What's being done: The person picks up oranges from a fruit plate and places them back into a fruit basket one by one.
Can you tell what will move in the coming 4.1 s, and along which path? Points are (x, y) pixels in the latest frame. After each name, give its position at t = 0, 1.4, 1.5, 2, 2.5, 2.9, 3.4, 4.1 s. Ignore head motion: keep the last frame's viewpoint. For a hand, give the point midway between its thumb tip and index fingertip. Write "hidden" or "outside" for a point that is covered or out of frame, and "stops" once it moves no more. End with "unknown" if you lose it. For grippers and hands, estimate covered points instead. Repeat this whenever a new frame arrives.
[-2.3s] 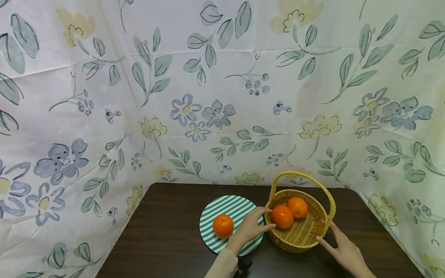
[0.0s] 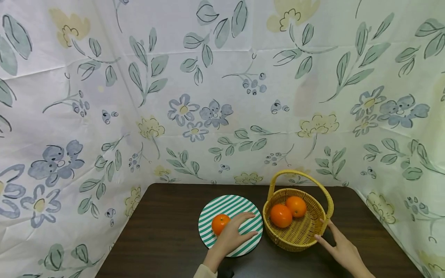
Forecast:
orange: (222, 225) (222, 225) (222, 225) (222, 225) (222, 225) (222, 225) (225, 225) (232, 224)
left hand: (257, 225) (238, 223) (237, 224) (231, 224) (228, 224) (228, 224) (230, 224) (237, 223)

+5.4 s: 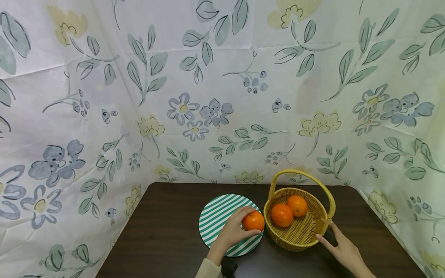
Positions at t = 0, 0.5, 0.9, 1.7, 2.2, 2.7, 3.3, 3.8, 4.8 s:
orange: (253, 222) (262, 220) (268, 221) (275, 223) (280, 224) (285, 226) (288, 227) stops
left hand: (259, 222) (268, 221) (274, 221) (281, 223) (286, 225) (291, 226) (295, 228) stops

